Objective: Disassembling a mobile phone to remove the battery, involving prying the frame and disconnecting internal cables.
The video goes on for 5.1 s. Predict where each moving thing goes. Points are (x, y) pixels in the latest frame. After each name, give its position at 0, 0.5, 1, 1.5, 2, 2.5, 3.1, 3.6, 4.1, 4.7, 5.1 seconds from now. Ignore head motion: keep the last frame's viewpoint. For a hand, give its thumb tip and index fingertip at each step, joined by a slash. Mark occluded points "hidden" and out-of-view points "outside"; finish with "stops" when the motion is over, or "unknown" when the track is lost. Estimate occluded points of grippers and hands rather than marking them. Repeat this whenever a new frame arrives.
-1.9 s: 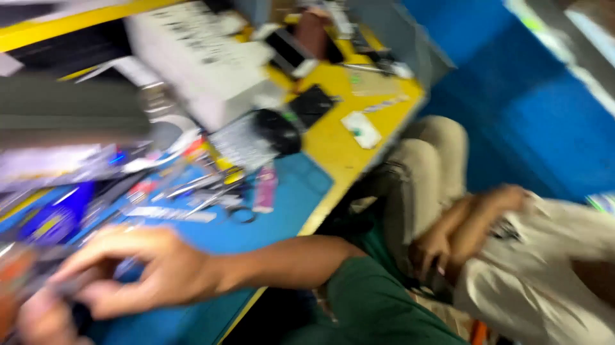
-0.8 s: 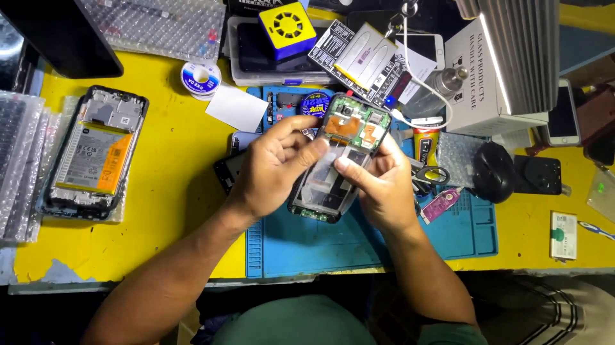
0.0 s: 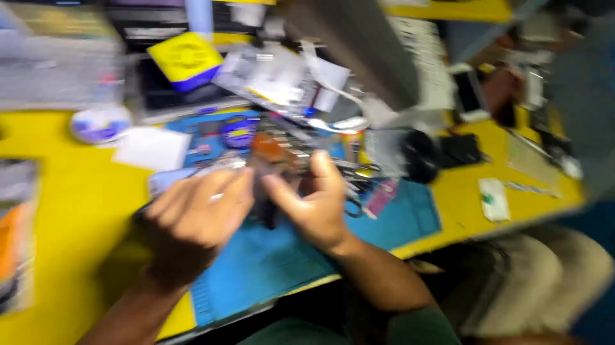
opened phone with exposed green circuit board: (279, 172) (276, 177) (247, 157) (274, 158) (276, 162) (270, 161) (266, 163) (266, 165) (273, 163) (260, 173) (294, 150)
right hand: (266, 176)/(289, 167) (279, 183)/(291, 165) (273, 173)/(279, 144) (262, 162)/(287, 130) (259, 171)/(285, 140) (261, 167)/(287, 138) (258, 172)/(285, 139) (255, 175)/(285, 141) (261, 170)/(288, 138) (252, 189)/(272, 161) (282, 154)/(310, 125)

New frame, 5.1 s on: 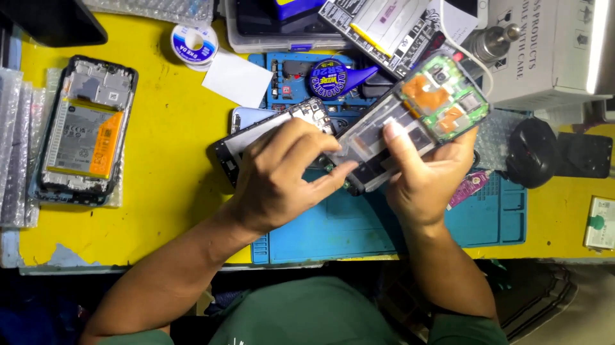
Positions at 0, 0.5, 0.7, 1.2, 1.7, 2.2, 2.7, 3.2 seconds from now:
opened phone with exposed green circuit board: (411, 125) (414, 125) (415, 125) (415, 124) (420, 124) (398, 129) (388, 137) (355, 184)
left hand: (353, 156)/(334, 148) (342, 142)/(341, 148) (329, 142)/(330, 153) (326, 142)/(338, 143) (347, 141)/(345, 141) (318, 136)/(340, 113) (309, 147)/(343, 108) (291, 189)/(326, 162)
right hand: (391, 125)/(436, 97) (392, 129)/(448, 104) (394, 130)/(450, 106) (400, 124)/(452, 95) (402, 125)/(455, 98) (382, 134)/(428, 109) (367, 141)/(412, 113) (372, 187)/(365, 165)

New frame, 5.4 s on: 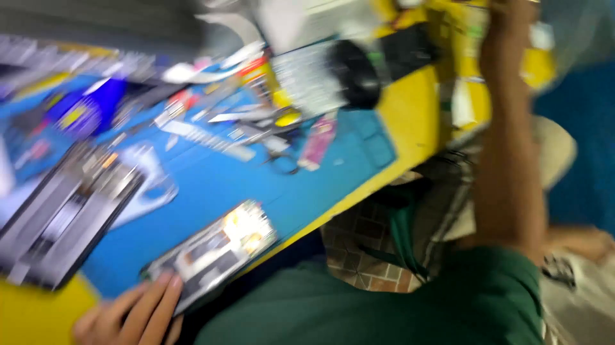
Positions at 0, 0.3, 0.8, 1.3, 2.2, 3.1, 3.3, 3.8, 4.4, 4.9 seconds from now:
opened phone with exposed green circuit board: (209, 259) (188, 256) (168, 254) (167, 251) (170, 251) (175, 247) (174, 248) (168, 255) (188, 249) (196, 247)
silver craft knife: hidden (333, 130) (180, 235) (191, 228) (186, 231) (220, 216) (217, 214) (195, 241) (246, 190) (236, 207)
left hand: (178, 316)/(178, 279) (152, 294)/(165, 275) (147, 283)/(155, 267) (146, 280)/(158, 267) (151, 274)/(159, 262) (157, 267)/(161, 261) (155, 266)/(160, 261) (147, 274)/(158, 265) (168, 259)/(186, 239) (171, 258)/(193, 237)
right hand: (510, 25)/outside (350, 138)/(334, 128) (205, 221)/(177, 232) (202, 233)/(183, 234) (198, 233)/(178, 235) (240, 228)/(208, 222) (236, 229)/(202, 219) (197, 239)/(191, 224) (262, 183)/(235, 180) (247, 202)/(220, 210)

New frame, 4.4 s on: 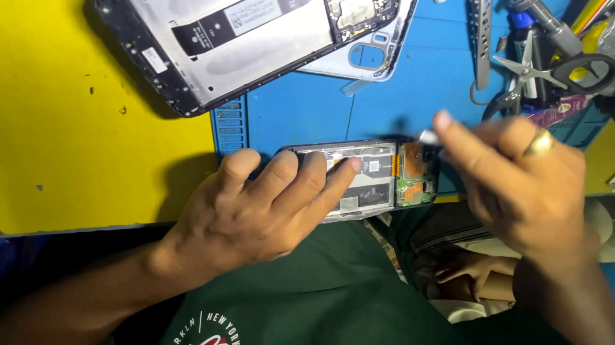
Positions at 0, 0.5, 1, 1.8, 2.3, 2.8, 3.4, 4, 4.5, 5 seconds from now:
opened phone with exposed green circuit board: (356, 180) (360, 180) (359, 180) (360, 178) (355, 180) (368, 183) (365, 183) (363, 190) (360, 178) (352, 175)
silver craft knife: (434, 137) (424, 157) (431, 159) (456, 163) (442, 143) (527, 119) (449, 125) (428, 158) (455, 243) (379, 198)
left hand: (323, 176)/(353, 162) (322, 175)/(355, 162) (321, 174)/(353, 164) (329, 175)/(356, 157) (320, 189)/(352, 160) (319, 199)/(321, 185) (318, 187)/(314, 186) (317, 197)/(310, 194) (302, 196)/(315, 188) (293, 206)/(298, 189)
right hand: (454, 140)/(444, 120) (439, 158)/(404, 148) (450, 174)/(403, 152) (470, 199)/(433, 149) (433, 142)/(442, 128) (514, 127)/(520, 88) (434, 120)/(436, 112) (396, 135)/(405, 119) (482, 249)/(453, 206) (403, 224)/(369, 193)

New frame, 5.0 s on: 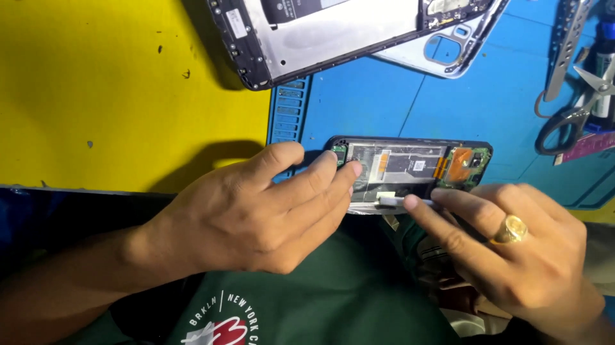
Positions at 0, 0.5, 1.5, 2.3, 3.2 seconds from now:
silver craft knife: (423, 202) (408, 210) (416, 213) (449, 212) (479, 219)
left hand: (339, 200)/(341, 182) (337, 201)/(342, 179) (339, 197)/(347, 171) (342, 197)/(349, 183) (340, 202)/(349, 186)
right hand: (448, 233)/(412, 196) (414, 223)/(395, 209) (406, 223)/(415, 222) (445, 231)/(450, 216) (471, 255)/(468, 216)

